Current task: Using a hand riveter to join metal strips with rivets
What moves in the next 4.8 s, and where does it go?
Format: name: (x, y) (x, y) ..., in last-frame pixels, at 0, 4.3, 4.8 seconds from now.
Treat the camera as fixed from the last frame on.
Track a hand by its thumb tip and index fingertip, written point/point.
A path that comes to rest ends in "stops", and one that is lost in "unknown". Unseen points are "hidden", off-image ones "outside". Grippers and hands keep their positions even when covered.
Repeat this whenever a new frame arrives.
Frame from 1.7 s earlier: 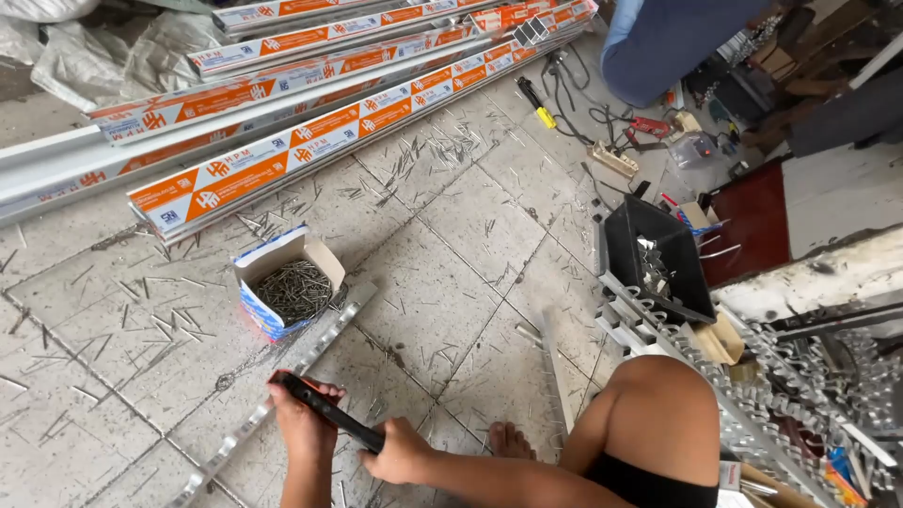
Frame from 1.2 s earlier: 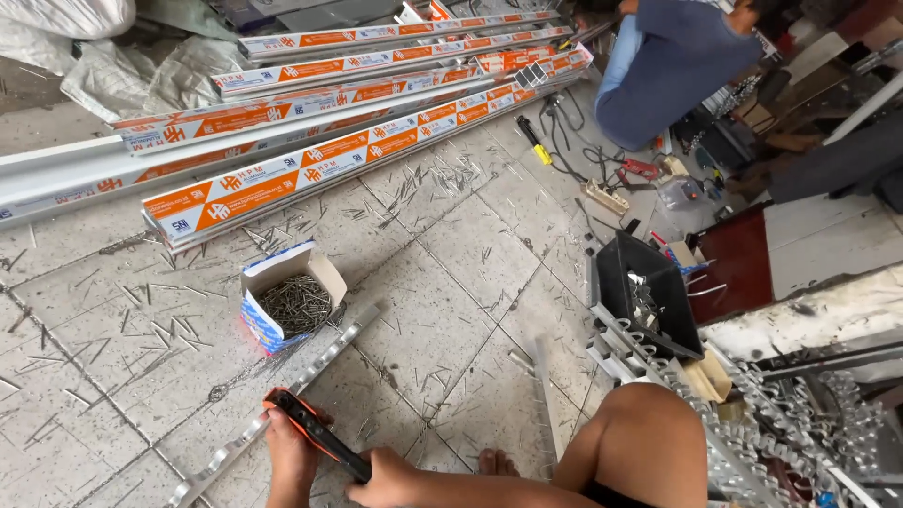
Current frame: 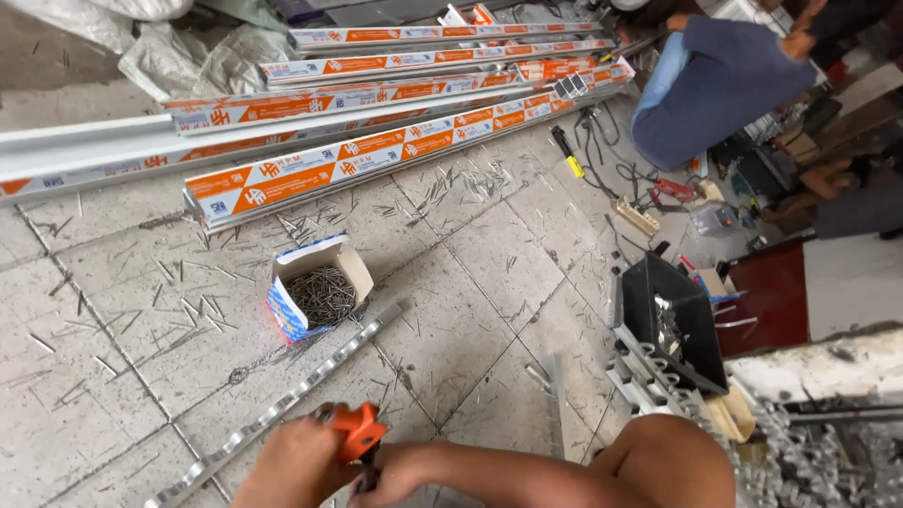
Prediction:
orange and black hand riveter: (361, 440) (336, 481) (343, 485)
right hand: (363, 505)/(364, 504) (292, 462)/(287, 465) (292, 462)/(286, 464)

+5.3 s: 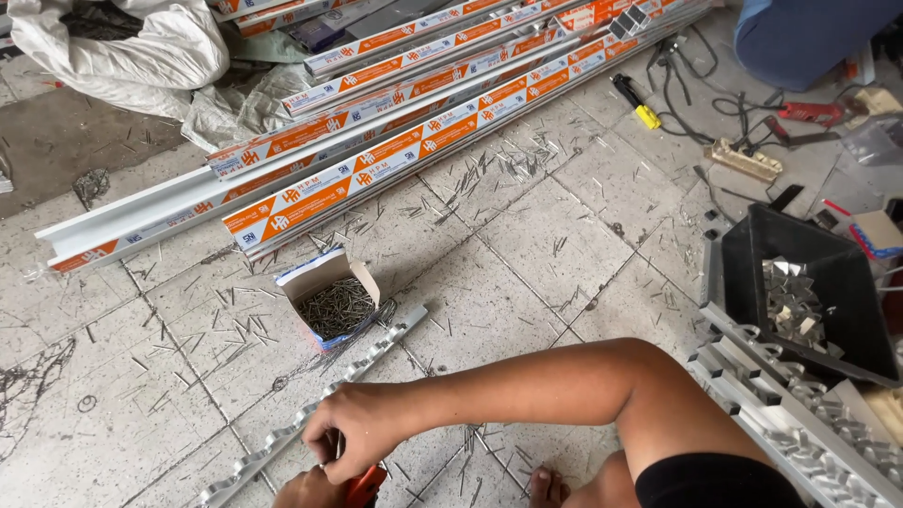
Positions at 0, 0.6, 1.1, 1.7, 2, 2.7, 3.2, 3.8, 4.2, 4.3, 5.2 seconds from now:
orange and black hand riveter: (360, 485) (261, 410) (405, 408) (366, 421) (354, 432) (370, 421) (358, 420) (374, 434) (375, 478) (374, 480) (385, 464)
long aluminium strip with wavy loops: (261, 453) (261, 453) outside outside outside outside outside outside outside stops
left hand: (364, 490)/(344, 457) (280, 387)/(261, 397) (277, 491)/(251, 456) (277, 466)/(261, 461) (278, 468)/(261, 461) (286, 473)/(275, 453) (280, 490)/(286, 465) (291, 484)/(286, 451) (339, 420)/(368, 437) (340, 423)/(368, 443) (343, 417)/(367, 426)
right hand: (337, 474)/(340, 465) outside/(290, 492) (443, 453)/(465, 439) (399, 439)/(427, 453) (388, 439)/(425, 434) (387, 439)/(434, 445) (378, 437)/(369, 402) (380, 455)/(383, 414) outside/(393, 443) outside/(400, 474) outside

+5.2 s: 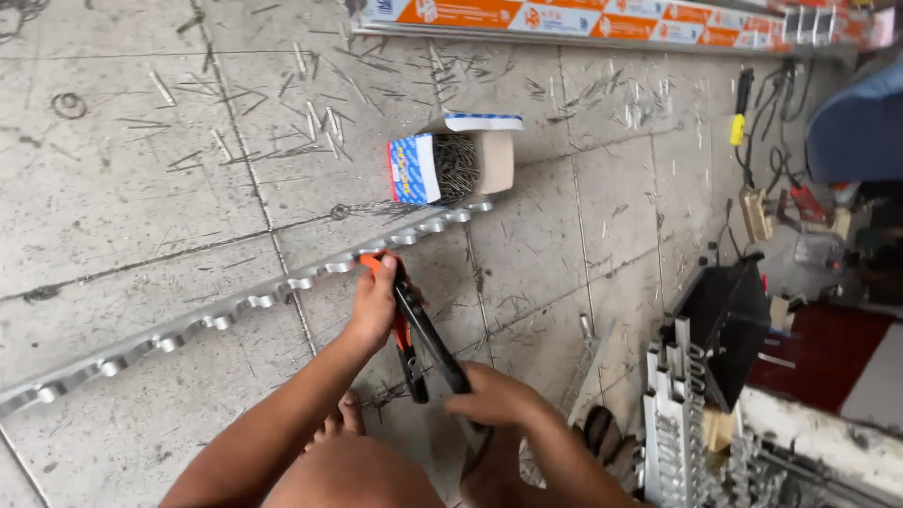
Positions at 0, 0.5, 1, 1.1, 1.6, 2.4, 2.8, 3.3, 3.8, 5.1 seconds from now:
orange and black hand riveter: (416, 325) (421, 325) (423, 320) (425, 329) (428, 307) (432, 315) (420, 305) (427, 308) (429, 324) (357, 356)
left hand: (389, 262)/(403, 279) (394, 261)/(408, 279) (399, 258)/(414, 278) (399, 259)/(414, 276) (392, 245)/(411, 254) (394, 240)/(413, 257) (392, 239)/(413, 247) (403, 240)/(423, 256) (402, 250)/(416, 273) (418, 387)/(440, 367)
right hand: (446, 413)/(447, 401) (464, 411)/(454, 392) (449, 404)/(460, 402) (471, 404)/(474, 399) (457, 390)/(470, 389) (459, 385)/(472, 384) (429, 379)/(438, 379) (418, 360)/(433, 368) (465, 390)/(473, 386) (465, 275)/(467, 276)

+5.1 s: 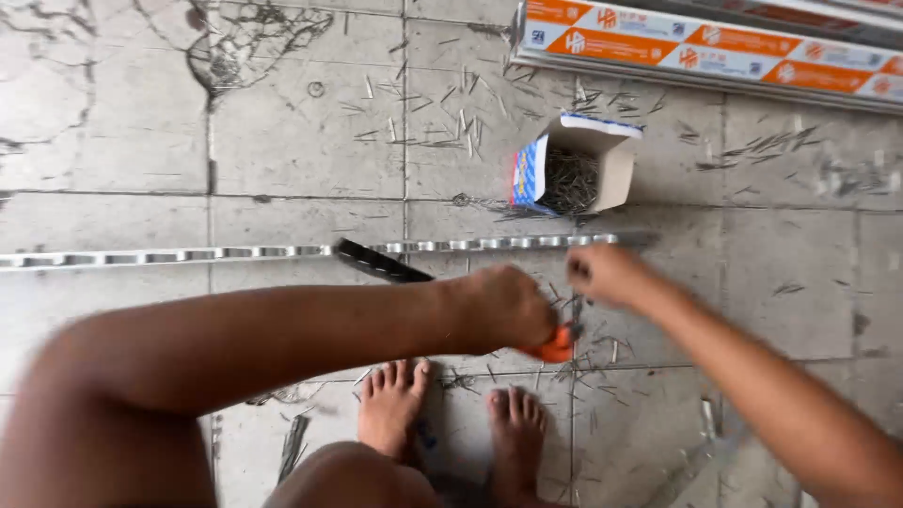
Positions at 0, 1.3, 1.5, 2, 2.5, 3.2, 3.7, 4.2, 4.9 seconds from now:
orange and black hand riveter: (459, 299) (363, 351) (362, 354) (360, 354) (364, 355) (397, 243) (490, 234) (514, 277) (504, 269)
small metal rivet: (577, 274) (422, 300) (421, 297) (406, 291) (402, 290) (310, 229) (410, 171) hidden hidden
left hand: (501, 350)/(525, 334) (401, 354)/(414, 323) (401, 354)/(411, 322) (399, 343)/(401, 319) (402, 346)/(403, 316) (439, 263)/(397, 240) (506, 236)/(487, 232) (445, 309)/(435, 267) (425, 298)/(434, 260)
right hand: (574, 274)/(576, 276) (422, 276)/(413, 277) (422, 273)/(415, 273) (407, 265)/(399, 263) (405, 265)/(399, 262) (451, 337)/(426, 279) (481, 329)/(468, 326) (525, 306)/(540, 333) (532, 291)/(559, 302)

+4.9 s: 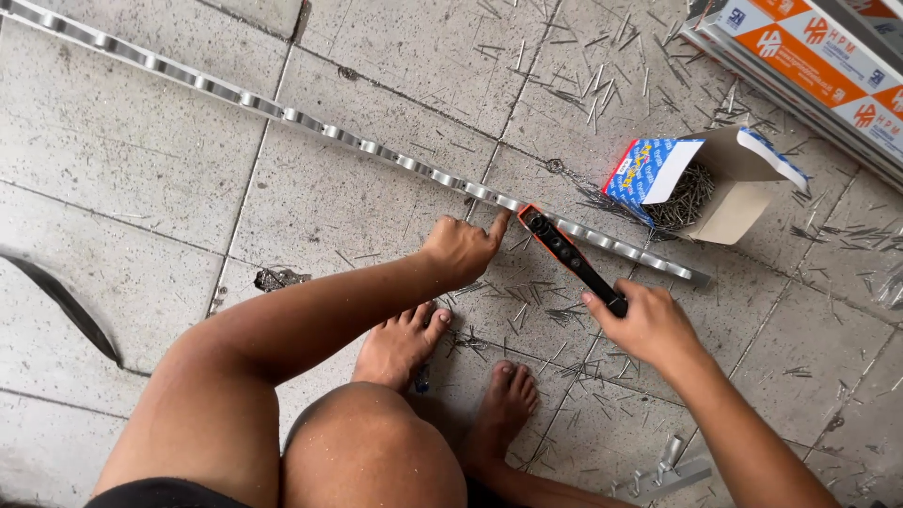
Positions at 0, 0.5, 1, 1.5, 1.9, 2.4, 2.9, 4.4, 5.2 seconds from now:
orange and black hand riveter: (571, 258) (567, 256) (579, 260) (583, 261) (582, 285) (558, 269) (559, 261) (572, 270) (568, 266)
long aluminium strip with wavy loops: (370, 147) (412, 141) stops
left hand: (475, 253)/(499, 216) (562, 197)/(569, 238) (561, 186)/(580, 235) (551, 181)/(586, 236) (551, 200)/(576, 243) (534, 204)/(576, 250) (529, 197)/(572, 241) (556, 203)/(589, 245) (538, 200)/(581, 235)
right hand: (593, 296)/(611, 315) (566, 314)/(581, 317) (575, 316)/(590, 328) (581, 322)/(599, 325) (610, 368)/(613, 341) (564, 322)/(577, 308) (564, 316)/(579, 298) (582, 334)/(597, 310) (577, 325)/(592, 303)

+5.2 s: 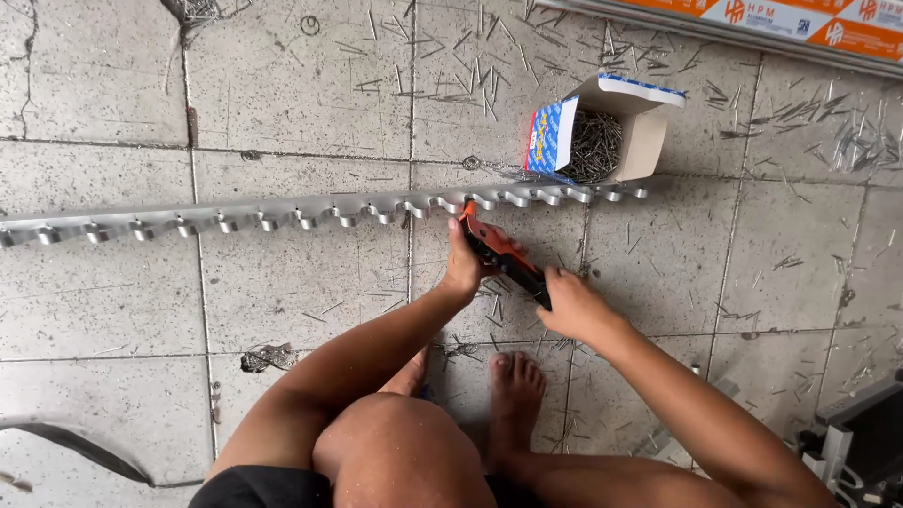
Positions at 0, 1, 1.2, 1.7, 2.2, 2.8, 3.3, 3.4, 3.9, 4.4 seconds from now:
orange and black hand riveter: (508, 261) (530, 286) (534, 287) (533, 287) (527, 285) (526, 288) (531, 282) (533, 281) (541, 305) (533, 316)
left hand: (450, 215)/(507, 230) (487, 227)/(523, 254) (486, 224)/(530, 247) (484, 220)/(520, 249) (486, 223)/(520, 255) (484, 228)/(521, 260) (496, 224)/(529, 259) (503, 224)/(534, 260) (577, 240)/(560, 253) (586, 259)/(560, 271)
right hand: (540, 311)/(549, 284) (563, 355)/(581, 305) (567, 352)/(574, 340) (558, 344)/(561, 319) (542, 349)/(553, 311) (541, 338)/(550, 311) (537, 325)/(551, 312) (541, 327)/(548, 312) (544, 376)/(534, 361) (542, 390)/(527, 367)

